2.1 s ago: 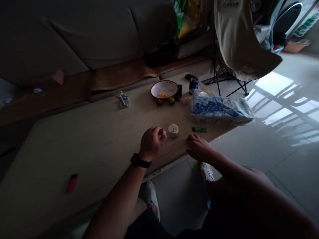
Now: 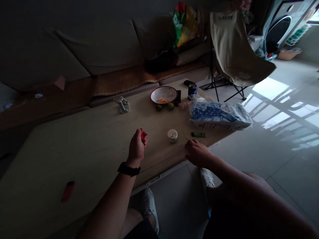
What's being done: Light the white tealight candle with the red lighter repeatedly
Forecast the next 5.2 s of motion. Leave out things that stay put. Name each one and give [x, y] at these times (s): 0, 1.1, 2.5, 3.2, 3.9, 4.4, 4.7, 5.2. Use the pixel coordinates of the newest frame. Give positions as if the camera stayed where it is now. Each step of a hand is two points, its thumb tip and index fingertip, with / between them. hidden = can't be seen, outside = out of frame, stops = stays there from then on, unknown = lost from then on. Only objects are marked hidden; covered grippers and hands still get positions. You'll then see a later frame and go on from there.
red lighter: [142, 135] [166, 137] [145, 138] [151, 137] [166, 137] [166, 137] [150, 132] [134, 136]
left hand: [139, 129]/[146, 135] [167, 139]/[166, 140] [143, 129]/[148, 136] [156, 134]/[154, 139] [168, 138]/[166, 139] [168, 138]/[166, 140] [147, 128]/[152, 132] [130, 128]/[137, 135]

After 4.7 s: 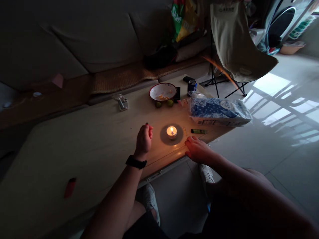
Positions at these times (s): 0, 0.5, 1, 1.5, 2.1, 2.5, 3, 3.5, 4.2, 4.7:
red lighter: [149, 129] [133, 133] [136, 132] [138, 133] [140, 133] [142, 134] [143, 133] [161, 137] [166, 135] [147, 131]
left hand: [147, 125]/[152, 130] [129, 125]/[136, 132] [131, 125]/[140, 132] [134, 125]/[143, 133] [137, 126]/[145, 133] [139, 126]/[146, 133] [140, 126]/[147, 134] [165, 135]/[162, 138] [168, 136]/[166, 138] [144, 126]/[150, 132]

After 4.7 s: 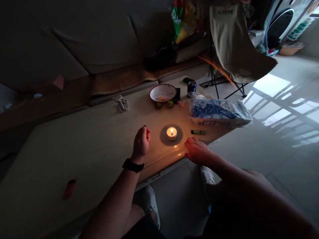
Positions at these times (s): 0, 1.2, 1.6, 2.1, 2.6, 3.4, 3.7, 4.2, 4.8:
red lighter: [147, 132] [145, 135] [154, 137] [165, 135] [164, 134] [139, 135] [140, 135] [146, 138] [165, 135]
left hand: [144, 127]/[150, 133] [142, 128]/[148, 135] [159, 134]/[157, 139] [167, 136]/[166, 138] [166, 133]/[164, 136] [137, 128]/[144, 135] [136, 129]/[144, 136] [144, 130]/[148, 137] [167, 135]/[166, 138]

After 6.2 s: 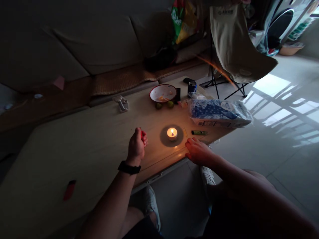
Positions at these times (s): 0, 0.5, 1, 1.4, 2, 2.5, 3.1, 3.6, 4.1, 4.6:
red lighter: [142, 134] [142, 136] [142, 136] [150, 136] [166, 136] [163, 134] [136, 135] [137, 135] [139, 136] [155, 137]
left hand: [139, 127]/[144, 135] [139, 129]/[145, 136] [140, 129]/[146, 136] [154, 132]/[153, 138] [168, 136]/[166, 138] [164, 133]/[164, 136] [133, 128]/[139, 134] [134, 128]/[140, 135] [136, 128]/[143, 136] [162, 136]/[160, 138]

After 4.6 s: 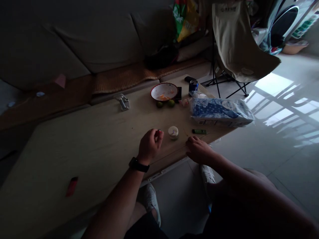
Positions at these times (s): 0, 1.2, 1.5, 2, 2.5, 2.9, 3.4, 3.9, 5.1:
red lighter: [157, 135] [152, 129] [142, 132] [143, 132] [146, 133] [155, 134] [165, 135] [167, 135] [149, 130]
left hand: [163, 134]/[161, 137] [151, 124]/[155, 131] [140, 125]/[146, 132] [139, 125]/[147, 133] [143, 126]/[150, 134] [160, 131]/[158, 137] [168, 134]/[166, 136] [169, 134]/[167, 135] [147, 125]/[152, 131]

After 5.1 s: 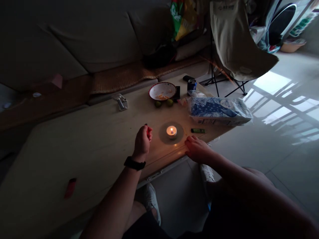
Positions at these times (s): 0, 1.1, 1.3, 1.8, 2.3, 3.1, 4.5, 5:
red lighter: [148, 130] [141, 132] [142, 133] [150, 133] [164, 135] hidden [143, 131] [159, 136]
left hand: [145, 125]/[151, 131] [139, 125]/[145, 132] [140, 126]/[146, 133] [150, 127]/[152, 134] [166, 134]/[165, 136] unknown

